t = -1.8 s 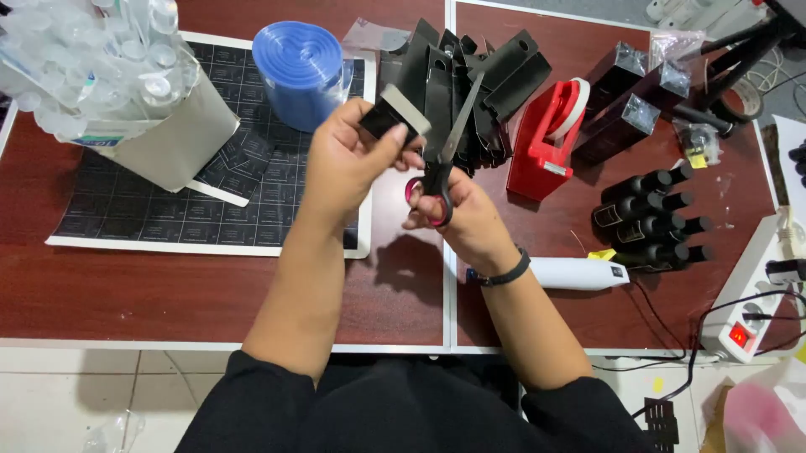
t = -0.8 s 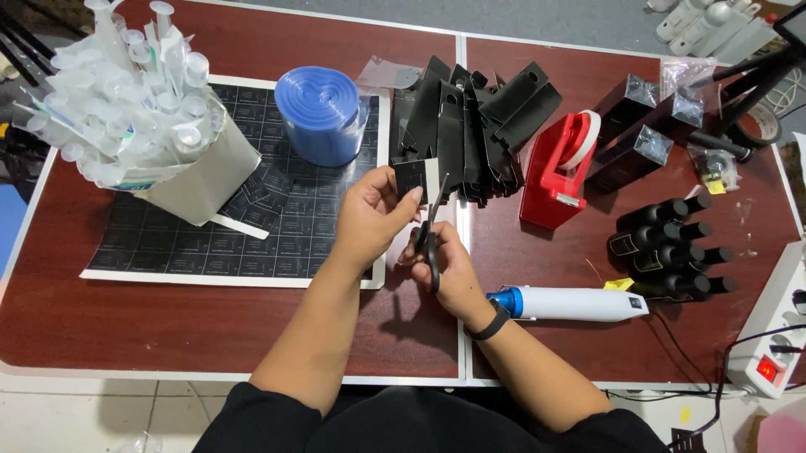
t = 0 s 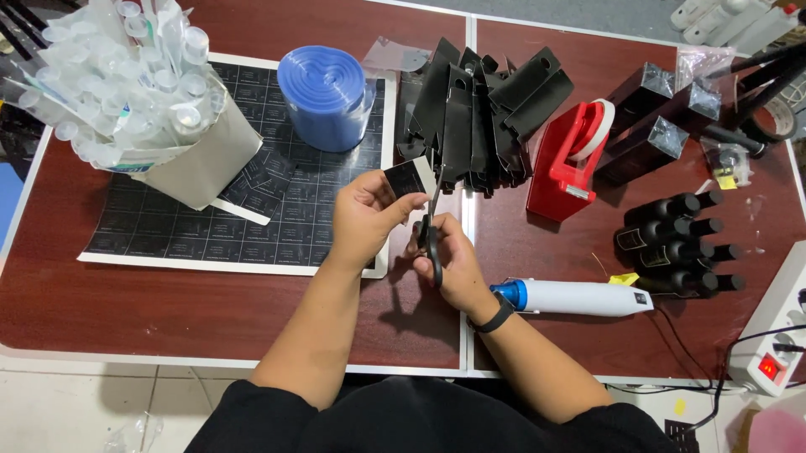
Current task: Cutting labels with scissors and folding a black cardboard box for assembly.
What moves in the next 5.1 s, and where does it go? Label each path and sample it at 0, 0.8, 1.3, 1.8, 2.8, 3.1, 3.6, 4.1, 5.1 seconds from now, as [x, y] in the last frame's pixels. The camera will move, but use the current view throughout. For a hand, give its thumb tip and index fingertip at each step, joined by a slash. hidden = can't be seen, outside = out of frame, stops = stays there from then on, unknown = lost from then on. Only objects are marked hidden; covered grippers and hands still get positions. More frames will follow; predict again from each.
left hand: [417, 195]/[404, 194] [402, 180]/[398, 208] [411, 187]/[410, 213] stops
right hand: [410, 261]/[419, 233] [405, 265]/[412, 240] [410, 264]/[416, 242] [411, 262]/[416, 240] [411, 261]/[416, 238] [411, 262]/[415, 239] [410, 261]/[416, 242] [408, 263]/[415, 248] [398, 265]/[407, 251]

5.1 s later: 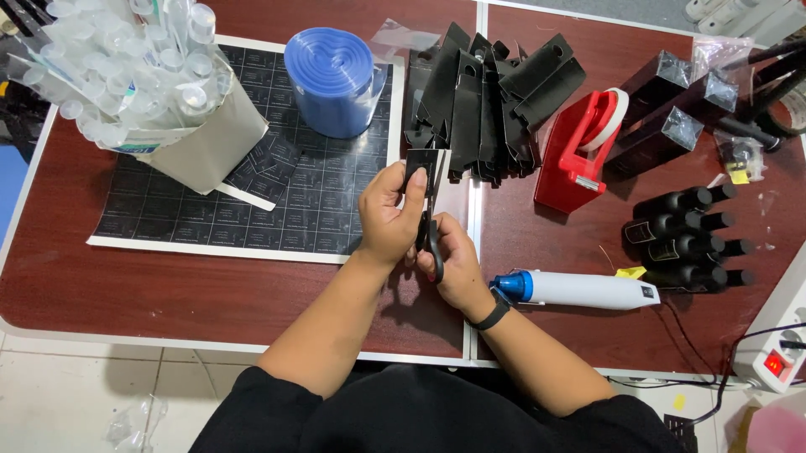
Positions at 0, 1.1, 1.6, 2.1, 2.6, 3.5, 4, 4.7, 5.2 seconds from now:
left hand: [417, 173]/[416, 202] [416, 172]/[416, 200] [416, 173]/[416, 200] [416, 173]/[416, 200] [416, 173]/[416, 202] [418, 174]/[416, 203] [416, 175]/[416, 205] [416, 164]/[416, 186] [410, 165]/[407, 185]

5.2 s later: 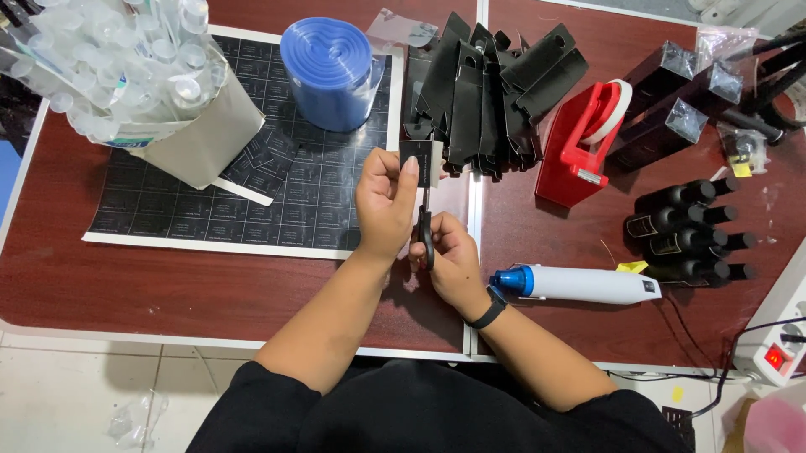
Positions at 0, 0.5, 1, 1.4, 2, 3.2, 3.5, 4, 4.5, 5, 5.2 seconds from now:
scissors with black and pink handles: [426, 200] [434, 219] [505, 188] [504, 185] [499, 169] [408, 223] [410, 215] [404, 202] [428, 187] [257, 175] [253, 177]
small black label: [416, 161] [405, 148] [436, 178] [440, 192] [438, 186] [419, 159] [410, 169] [356, 212] [370, 216] [385, 220] [385, 220]
left hand: [410, 159]/[407, 180] [405, 144]/[394, 153] [435, 177]/[426, 166] [440, 193]/[434, 182] [433, 189]/[427, 175] [414, 166]/[405, 153] [409, 175]/[403, 160] [356, 216]/[351, 195] [400, 216]/[404, 200] [237, 194]/[239, 189] [231, 194]/[231, 191]
right hand: [409, 245]/[418, 242] [398, 251]/[419, 239] [451, 200]/[478, 190] [454, 200]/[480, 186] [456, 194]/[474, 183] [413, 231]/[413, 218] [397, 229]/[407, 216] [399, 171]/[403, 166] [436, 172]/[438, 173] [432, 168]/[433, 168] [418, 180]/[419, 177]

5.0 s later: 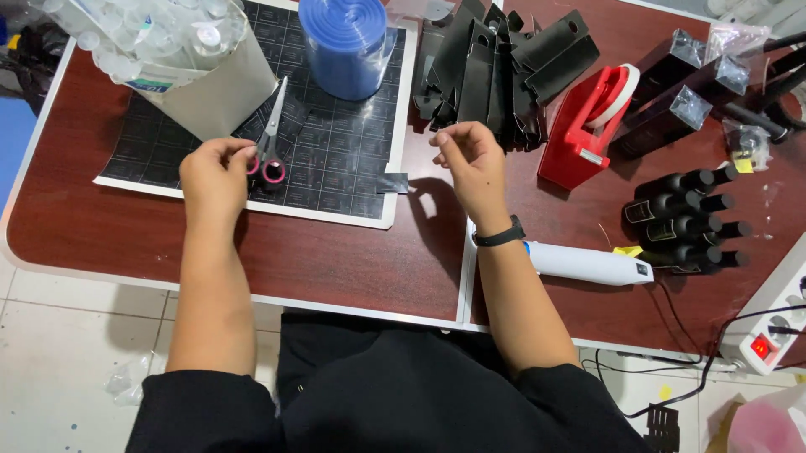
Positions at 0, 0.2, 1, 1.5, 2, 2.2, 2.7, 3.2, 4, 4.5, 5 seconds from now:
small black label: [392, 182] [392, 182] [401, 184] [426, 168] [430, 153] [431, 151] [431, 152] [434, 149] [465, 94] [462, 121] [457, 91]
left hand: [249, 150]/[252, 145] [243, 151]/[244, 148] [386, 185]/[385, 156] [395, 192]/[398, 170] [399, 205]/[397, 194] [400, 207]/[397, 197] [395, 223]/[395, 215] [384, 243]/[378, 234] [455, 90]/[454, 88] [451, 119]/[455, 99] [442, 96]/[451, 89]
right hand: [441, 133]/[441, 133] [426, 146]/[427, 143] [409, 189]/[412, 177] [437, 173]/[435, 168] [437, 160]/[441, 155] [437, 158]/[440, 152] [436, 159]/[439, 152] [440, 155]/[441, 149] [468, 111]/[474, 104] [475, 115]/[465, 113] [477, 99]/[477, 97]

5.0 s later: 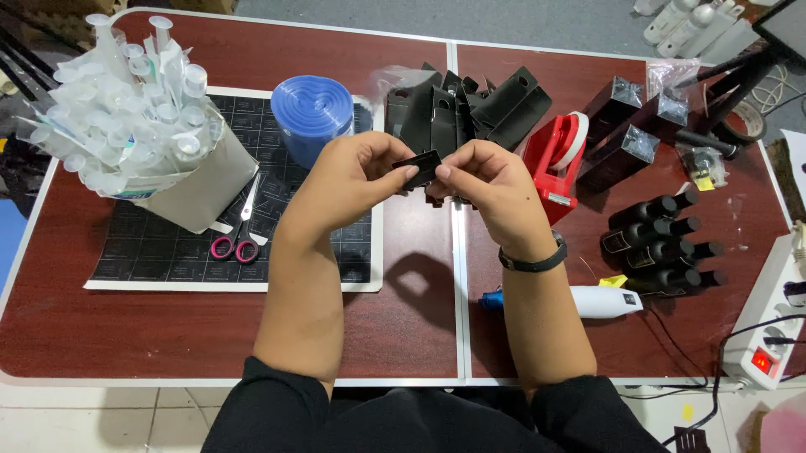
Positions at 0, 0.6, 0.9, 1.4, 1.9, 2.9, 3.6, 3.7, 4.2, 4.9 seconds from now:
small black label: [418, 170] [424, 145] [420, 149] [417, 156] [417, 149] [410, 173] [411, 180] [411, 181] [409, 186] [417, 187]
left hand: [407, 172]/[415, 164] [421, 147]/[399, 128] [421, 147]/[394, 121] [423, 162]/[422, 145] [427, 161]/[410, 118] [418, 175]/[425, 158] [425, 189]/[428, 171] [421, 189]/[424, 171] [426, 196]/[423, 178] [434, 196]/[432, 176]
right hand: [439, 170]/[440, 168] [441, 159]/[446, 153] [438, 163]/[442, 155] [441, 156]/[436, 157] [434, 167]/[436, 153] [433, 175]/[433, 164] [443, 179]/[432, 175] [441, 181]/[430, 178] [435, 192]/[433, 183] [447, 185]/[441, 185]

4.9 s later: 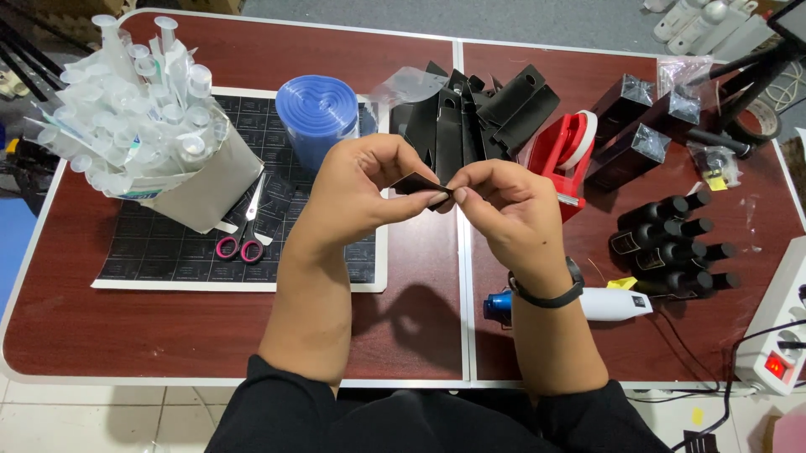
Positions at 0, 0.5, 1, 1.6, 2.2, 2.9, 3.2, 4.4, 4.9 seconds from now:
small black label: [421, 189] [415, 192] [417, 195] [417, 192] [415, 193] [414, 191] [420, 196] [415, 206] [418, 215]
left hand: [438, 198]/[436, 178] [434, 206]/[431, 180] [434, 207]/[434, 183] [435, 204]/[435, 181] [434, 205]/[432, 182] [434, 202]/[434, 180] [438, 206]/[436, 185] [434, 218]/[431, 195] [436, 230]/[435, 205]
right hand: [451, 187]/[445, 186] [448, 205]/[441, 195] [447, 208]/[443, 199] [446, 202]/[444, 195] [446, 204]/[443, 199] [448, 200]/[446, 194] [455, 196]/[449, 194] [448, 210]/[442, 206] [448, 225]/[445, 223]

